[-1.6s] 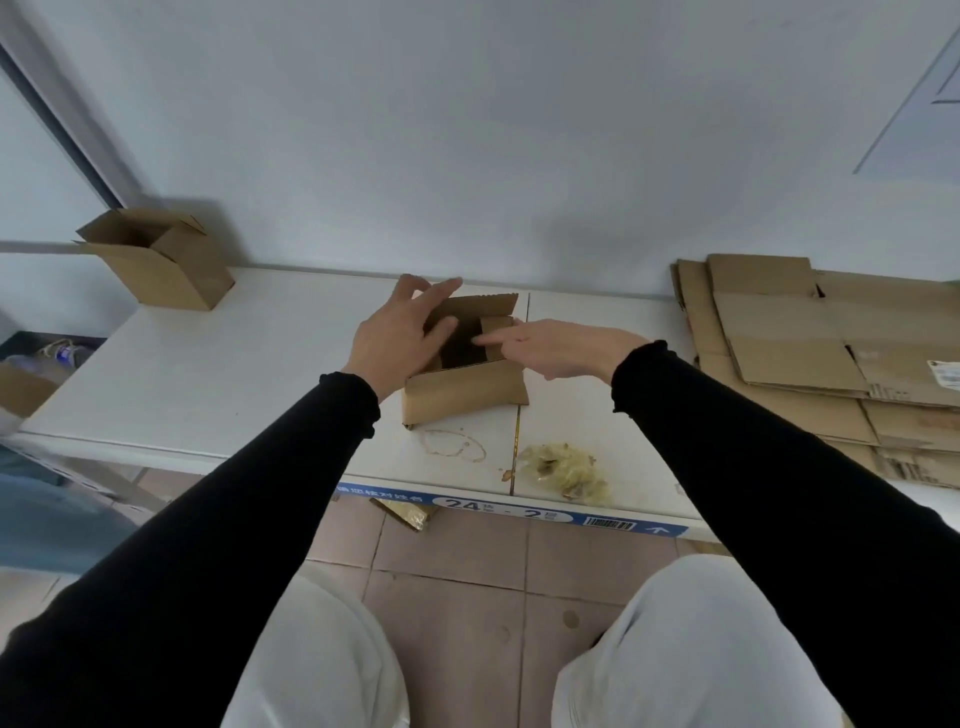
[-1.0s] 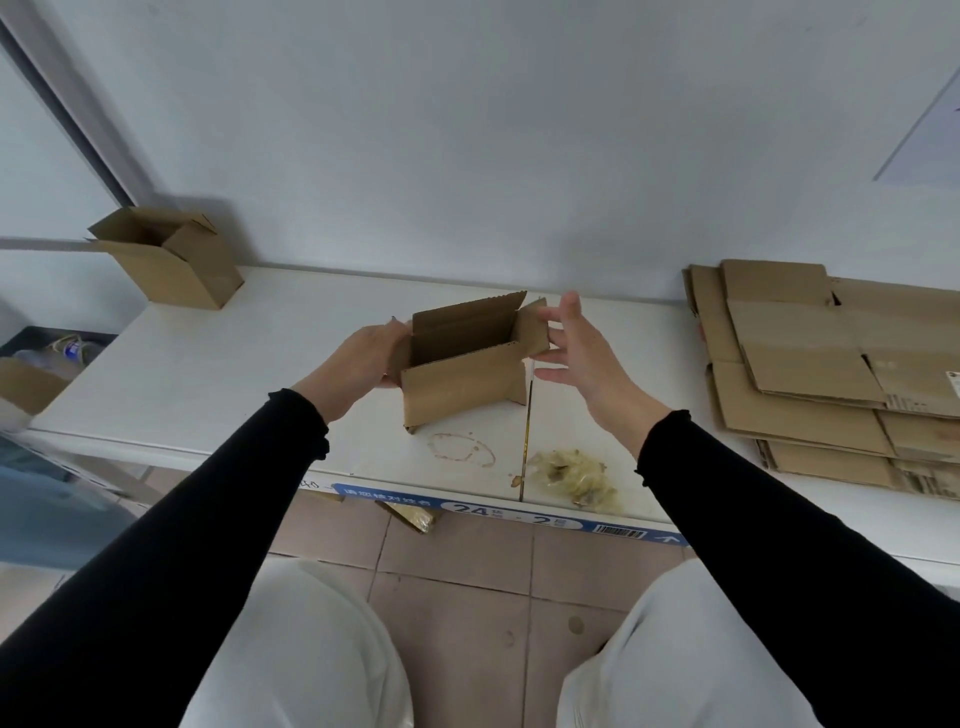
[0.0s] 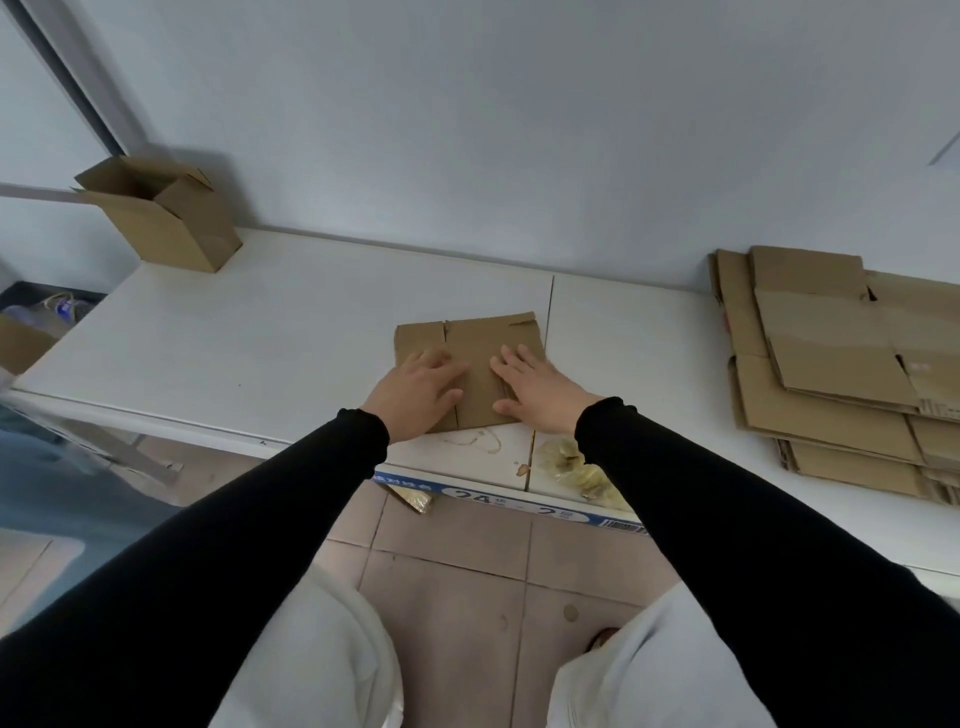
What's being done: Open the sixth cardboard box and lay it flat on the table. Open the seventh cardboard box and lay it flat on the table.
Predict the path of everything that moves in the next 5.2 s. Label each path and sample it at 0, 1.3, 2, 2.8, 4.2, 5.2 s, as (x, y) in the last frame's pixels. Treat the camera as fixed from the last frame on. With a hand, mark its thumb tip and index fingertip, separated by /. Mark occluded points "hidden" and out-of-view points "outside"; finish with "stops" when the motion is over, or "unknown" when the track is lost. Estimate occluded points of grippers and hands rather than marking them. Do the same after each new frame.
small brown cardboard box: (470, 365) (465, 362) (640, 295) (786, 317) (876, 305) (876, 305)
left hand: (460, 386)/(464, 357) (471, 401)/(441, 348) (666, 319)/(647, 258) (863, 329)/(838, 285) (405, 279)/(402, 228) (118, 233)/(110, 180)
right hand: (497, 401)/(496, 354) (505, 397)/(530, 338) (773, 340)/(801, 296) outside (533, 258)/(525, 229) (159, 223)/(145, 178)

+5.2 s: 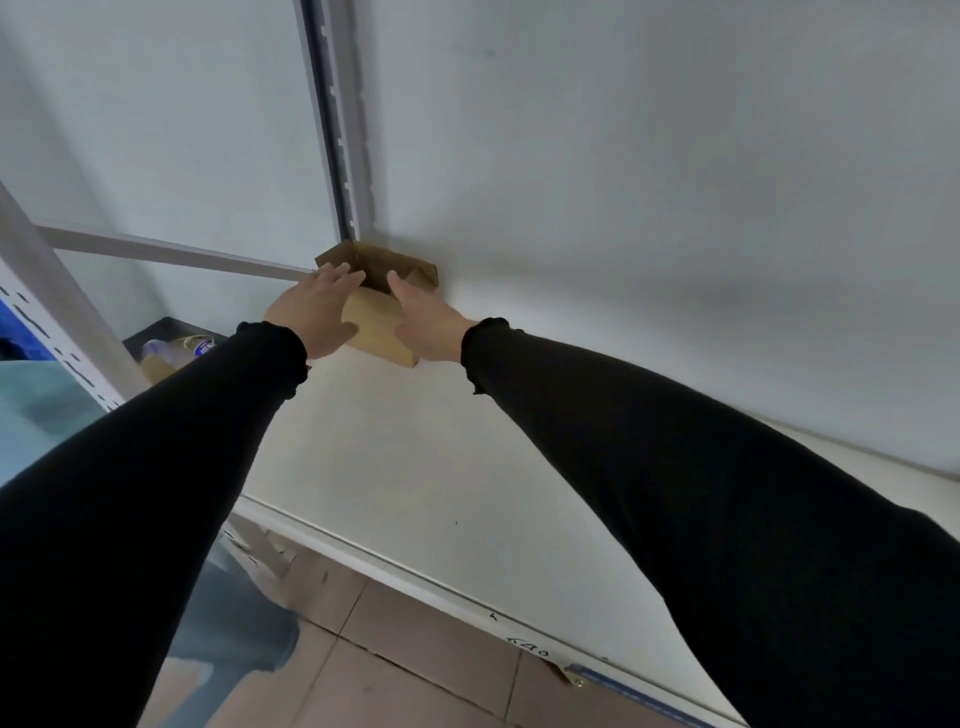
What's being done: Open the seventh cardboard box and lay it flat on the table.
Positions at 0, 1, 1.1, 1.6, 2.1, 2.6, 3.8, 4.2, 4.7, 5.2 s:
small brown cardboard box: (381, 303) (366, 302) (364, 309) (577, 444) (692, 525) (698, 524) (733, 524) (761, 519) (732, 519) (700, 516)
strip of clear packing tape: hidden hidden hidden (617, 525) hidden hidden outside (891, 539) (911, 533) (838, 513)
left hand: (353, 325)/(358, 270) (337, 303)/(352, 302) (335, 307)/(344, 310) (626, 420)/(600, 438) (802, 490)/(734, 496) (871, 600)/(828, 474) outside (957, 644)/(918, 531) (852, 613)/(834, 515) (821, 593)/(795, 496)
right hand: (406, 325)/(396, 275) (385, 311)/(378, 305) (390, 314)/(384, 323) (672, 388)/(673, 361) (907, 672)/(887, 530) (888, 540)/(858, 488) outside outside outside (861, 531)/(848, 478)

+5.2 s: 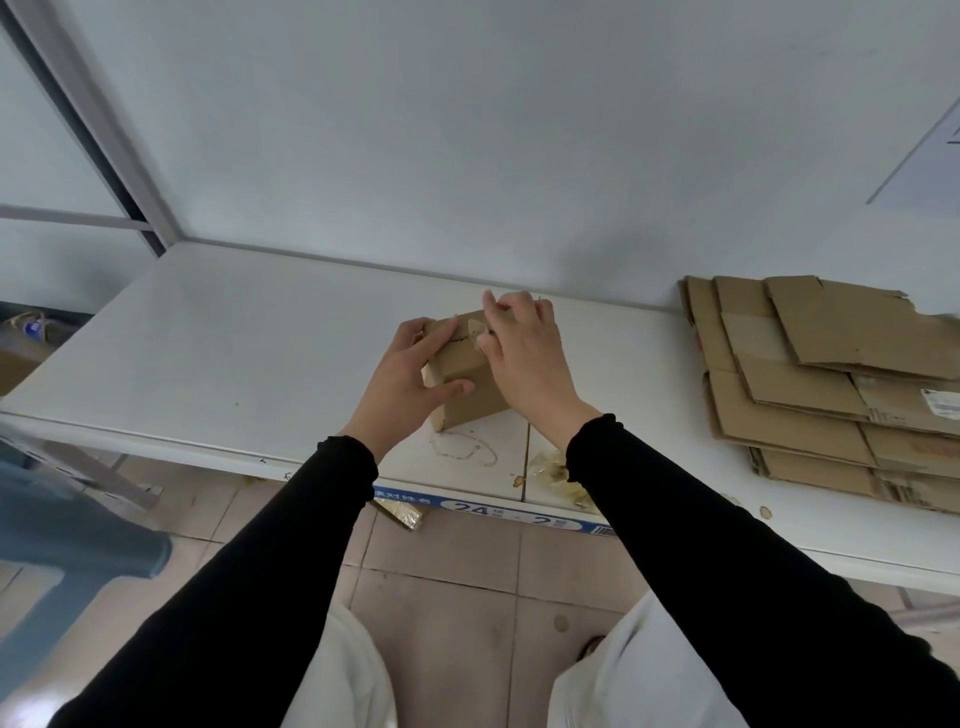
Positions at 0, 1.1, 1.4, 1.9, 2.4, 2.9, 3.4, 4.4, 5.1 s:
small brown cardboard box: (466, 371) (490, 369) stops
strip of clear packing tape: (478, 324) (533, 316) (533, 320) (554, 322) (557, 329) (571, 348) (586, 367) (579, 478) hidden
left hand: (468, 381)/(454, 320) (480, 385)/(475, 321) (480, 384)/(476, 321) (479, 381)/(475, 320) (479, 380)/(474, 319) (478, 378)/(471, 318) (479, 378)/(470, 319) (481, 382)/(472, 323) (455, 305)/(456, 290)
right hand: (489, 332)/(488, 299) (536, 309)/(535, 310) (541, 321)/(536, 315) (573, 314)/(559, 317) (561, 328)/(564, 325) (548, 327)/(536, 336) (594, 369)/(594, 365) (602, 468)/(597, 442) (548, 335)/(543, 316)

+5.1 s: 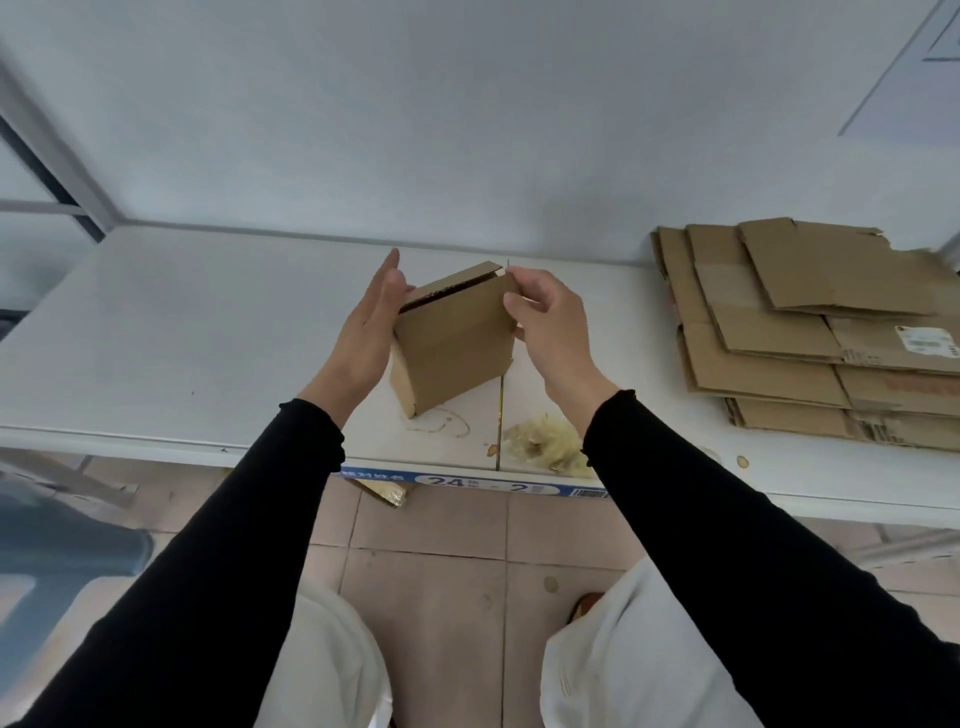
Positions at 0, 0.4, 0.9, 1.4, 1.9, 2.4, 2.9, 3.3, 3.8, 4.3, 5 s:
small brown cardboard box: (454, 338) (452, 334) (452, 347) (469, 320) (455, 314) (454, 348) (448, 351) (448, 349) (451, 346) (451, 344) (693, 238)
left hand: (403, 269)/(408, 254) (416, 293)/(428, 282) (460, 320)/(385, 255) (395, 301)/(417, 320) (412, 351)/(429, 319) (446, 370)/(425, 335) (468, 355)/(448, 321) (464, 348)/(447, 309) (448, 364)/(446, 326) (424, 362)/(404, 321) (650, 254)/(624, 195)
right hand: (510, 296)/(504, 277) (506, 297)/(522, 310) (469, 308)/(470, 331) (535, 299)/(536, 289) (532, 303)/(544, 316) (531, 368)/(534, 336) (469, 365)/(466, 319) (470, 376)/(473, 318) (474, 371)/(481, 320) (490, 375)/(502, 320) (761, 268)/(776, 241)

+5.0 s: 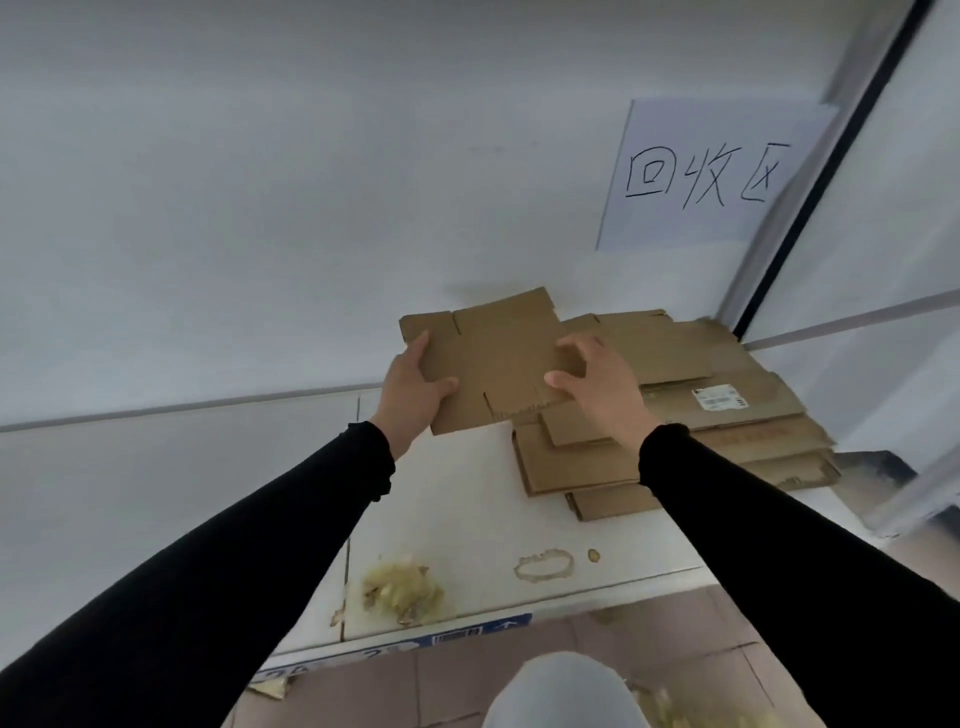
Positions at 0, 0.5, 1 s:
small brown cardboard box: (487, 359) (640, 337) (630, 356)
left hand: (453, 381)/(423, 331) (615, 361)/(583, 322) (605, 375)/(597, 348)
right hand: (549, 375)/(557, 348) (694, 351)/(703, 329) (672, 374)/(679, 357)

